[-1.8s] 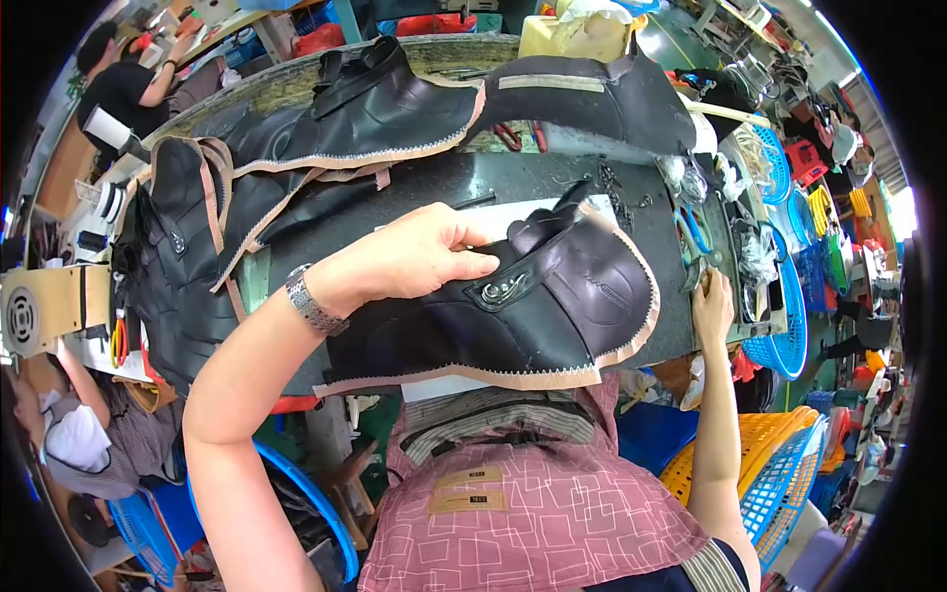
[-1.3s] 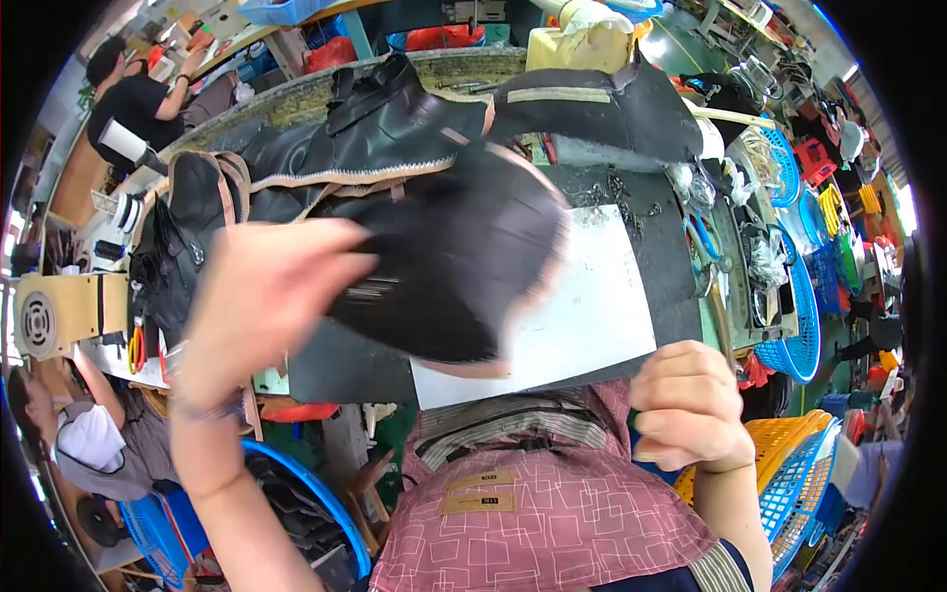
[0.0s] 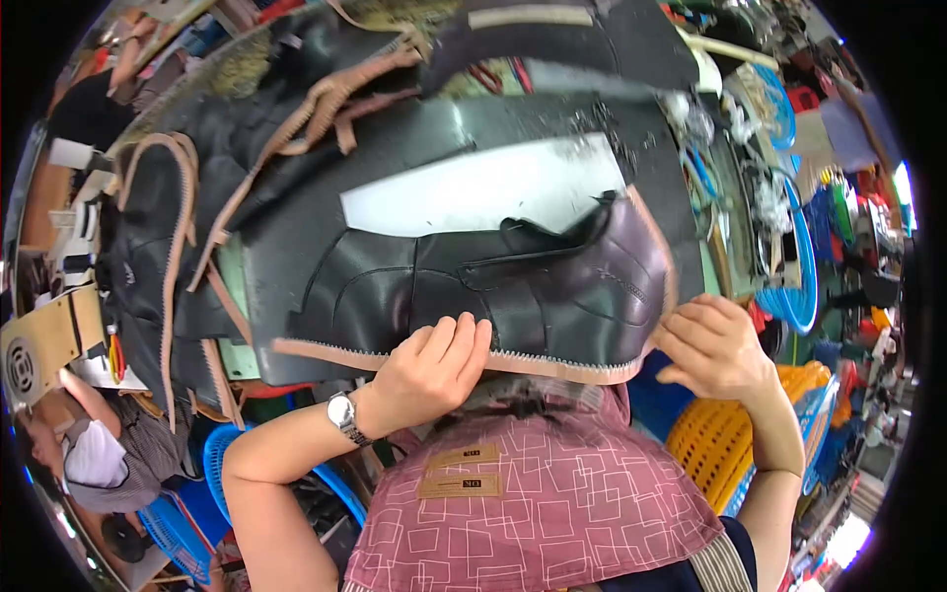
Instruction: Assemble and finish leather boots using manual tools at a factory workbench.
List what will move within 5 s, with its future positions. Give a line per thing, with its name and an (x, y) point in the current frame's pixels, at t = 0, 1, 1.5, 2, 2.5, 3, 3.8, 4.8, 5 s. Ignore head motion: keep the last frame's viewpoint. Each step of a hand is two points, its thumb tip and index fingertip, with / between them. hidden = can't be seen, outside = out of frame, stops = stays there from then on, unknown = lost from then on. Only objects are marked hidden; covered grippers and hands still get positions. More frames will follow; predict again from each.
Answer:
black leather boot upper: (473, 303) (486, 313) (492, 312) (491, 314) (488, 319) (506, 326) (514, 324) stops
metal hole punch: (454, 164) (454, 164) (454, 164) (454, 164) (458, 169) (493, 256) (480, 279) (489, 266) (493, 267)
left hand: (463, 354)/(481, 324) (523, 377)/(510, 328) (532, 382)/(531, 325) (516, 378)/(517, 337) (437, 170)/(425, 165) (517, 271)/(511, 270) (505, 279)/(496, 277) (518, 271)/(506, 272) (519, 272)/(509, 271)
right hand: (661, 372)/(666, 334) (566, 268)/(554, 236) (565, 280)/(558, 251) (584, 320)/(568, 294) (587, 328)/(568, 299) (582, 316)/(557, 288) (589, 324)/(565, 290) (584, 320)/(556, 289) (580, 321)/(557, 289)

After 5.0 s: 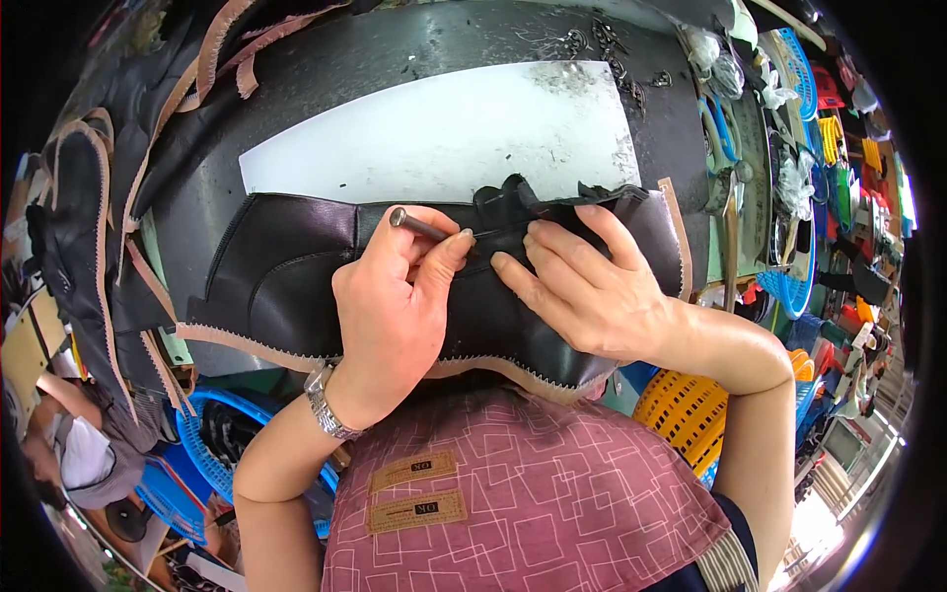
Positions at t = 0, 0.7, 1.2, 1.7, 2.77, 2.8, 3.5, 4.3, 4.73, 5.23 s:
black leather boot upper: (462, 299) (441, 272) (410, 266) (467, 294) (458, 309) stops
metal hole punch: (425, 228) (477, 350) (498, 383) (418, 234) (474, 247) (475, 246) (425, 201) (414, 206) (413, 218) (466, 237)
wooden-handled hammer: (729, 229) (729, 229) (729, 229) (729, 229) (826, 261) (824, 315) (610, 297) (609, 305) (604, 303) (674, 388)
left hand: (463, 234)/(448, 231) (480, 313)/(475, 305) (484, 325)/(478, 319) (455, 235)/(443, 237) (484, 247)/(477, 242) (482, 249)/(474, 241) (454, 217)/(452, 219) (440, 212)/(434, 216) (438, 223)/(433, 227) (460, 256)/(454, 244)
right hand: (548, 297)/(518, 256) (545, 303)/(519, 257) (548, 296)/(519, 262) (544, 297)/(506, 260) (773, 255)/(769, 232) (772, 296)/(767, 262) (590, 315)/(602, 282) (594, 321)/(594, 295) (585, 318)/(591, 287) (592, 339)/(586, 307)

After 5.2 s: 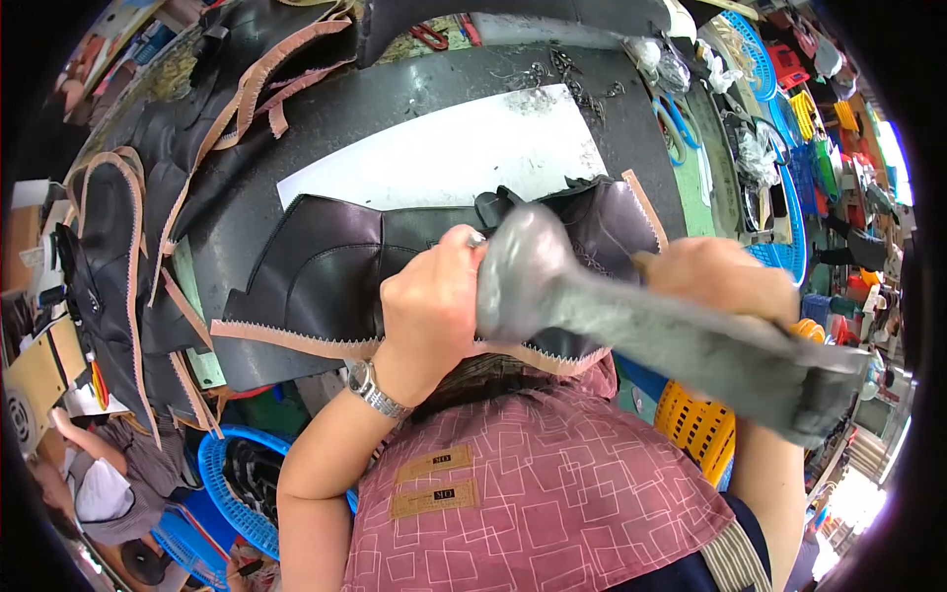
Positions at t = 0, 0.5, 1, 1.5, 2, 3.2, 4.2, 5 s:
metal hole punch: (475, 240) (394, 225) (416, 226) (399, 230) hidden hidden hidden (370, 134)
wooden-handled hammer: (666, 326) (578, 278) (584, 263) (571, 275) (596, 278) hidden (696, 200) (696, 200)
small metal ornament: hidden hidden hidden hidden hidden (602, 68) (515, 384) (534, 242)
left hand: (472, 256)/(465, 245) (417, 224)/(413, 227) (440, 232)/(432, 233) (418, 229)/(412, 237) (451, 260)/(452, 249) (418, 195)/(425, 183) (487, 388)/(512, 359) (527, 275)/(522, 237)
right hand: (590, 307)/(580, 280) (580, 297)/(580, 275) (583, 286)/(573, 259) (569, 298)/(562, 283) (579, 298)/(569, 265) (607, 87)/(606, 59) (531, 388)/(532, 361) (537, 254)/(529, 191)

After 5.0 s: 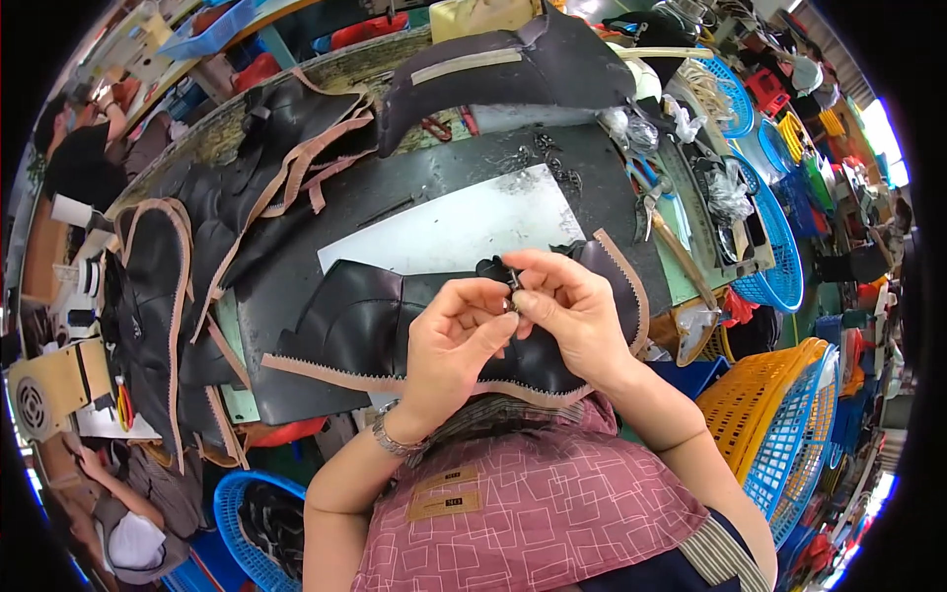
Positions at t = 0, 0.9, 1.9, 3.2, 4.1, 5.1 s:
black leather boot upper: (429, 318) (429, 318) (449, 357) (489, 337) (512, 320) (509, 325)
small metal ornament: (512, 292) (503, 393) (482, 363) (500, 358) (496, 354) (502, 340)
left hand: (507, 316)/(503, 289) (492, 381)/(493, 377) (453, 349)/(458, 335) (490, 370)/(461, 345) (486, 370)/(477, 350) (492, 352)/(484, 341)
right hand: (515, 300)/(507, 253) (517, 411)/(504, 408) (496, 367)/(499, 353) (511, 355)/(522, 338) (516, 342)/(519, 331) (515, 323)/(514, 326)

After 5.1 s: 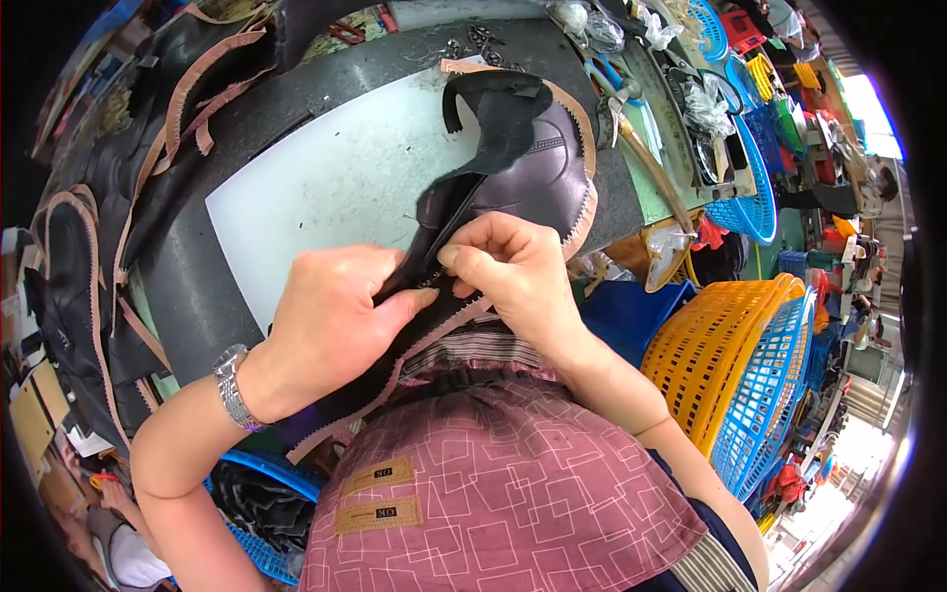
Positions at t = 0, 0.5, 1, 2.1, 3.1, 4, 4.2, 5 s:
black leather boot upper: (436, 259) (433, 285) (411, 271) (397, 210) (378, 208) (366, 215) stops
wooden-handled hammer: (642, 152) (642, 152) (642, 152) (708, 87) (468, 160) (509, 226) (484, 262) (405, 148)
left hand: (420, 296)/(409, 281) (412, 287)/(405, 267) (384, 246)/(371, 234) (362, 289)/(390, 246) (374, 289)/(392, 247) (362, 300)/(372, 266) stops
right hand: (447, 253)/(447, 257) (453, 254)/(408, 196) (417, 231)/(421, 207) (700, 80)/(686, 87) (440, 201)/(474, 175) (499, 245)/(491, 220) (481, 267)/(488, 240) (368, 194)/(408, 166)

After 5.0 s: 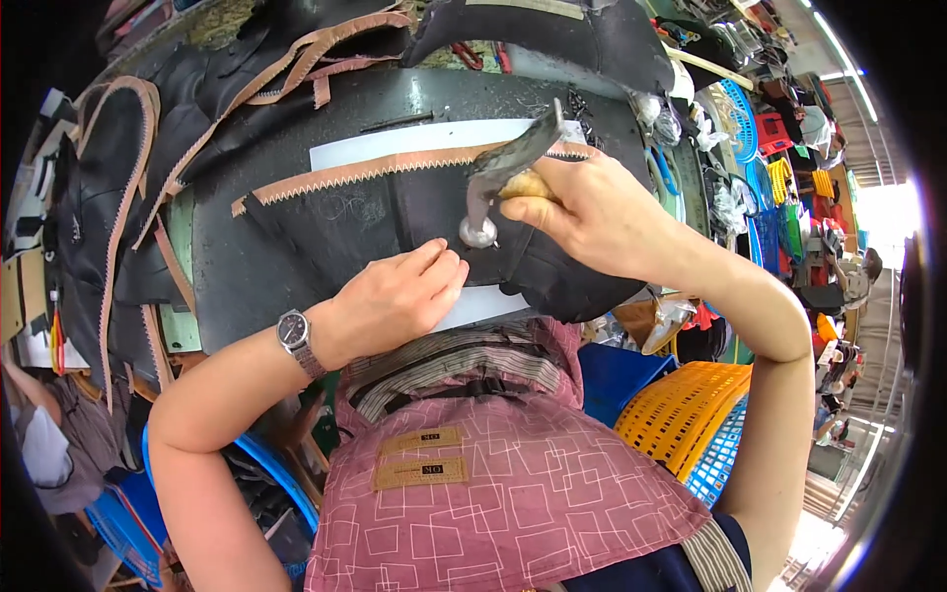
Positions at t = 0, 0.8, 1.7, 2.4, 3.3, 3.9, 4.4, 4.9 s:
black leather boot upper: (436, 219) (437, 212) (336, 206) (103, 209) stops
black leather boot upper: (237, 67) (237, 67) (237, 67) (237, 67) (462, 223) (451, 229) (448, 225) (509, 240)
wooden-handled hammer: (518, 178) (520, 248) (665, 201) (621, 177) (525, 389) (589, 248) (558, 250) (591, 287)
left hand: (436, 291)/(454, 268) (433, 286)/(451, 272) (367, 135)/(393, 129) (258, 71)/(253, 46) (467, 315)/(487, 275) (455, 335)/(483, 291) (478, 352)/(522, 274) (465, 215)/(476, 181)
right hand: (502, 205)/(527, 194) (508, 272)/(540, 250) (664, 209)/(676, 193) (625, 171)/(634, 154) (541, 340)/(530, 306) (567, 236)/(575, 230) (575, 239)/(577, 205) (592, 291)/(586, 271)

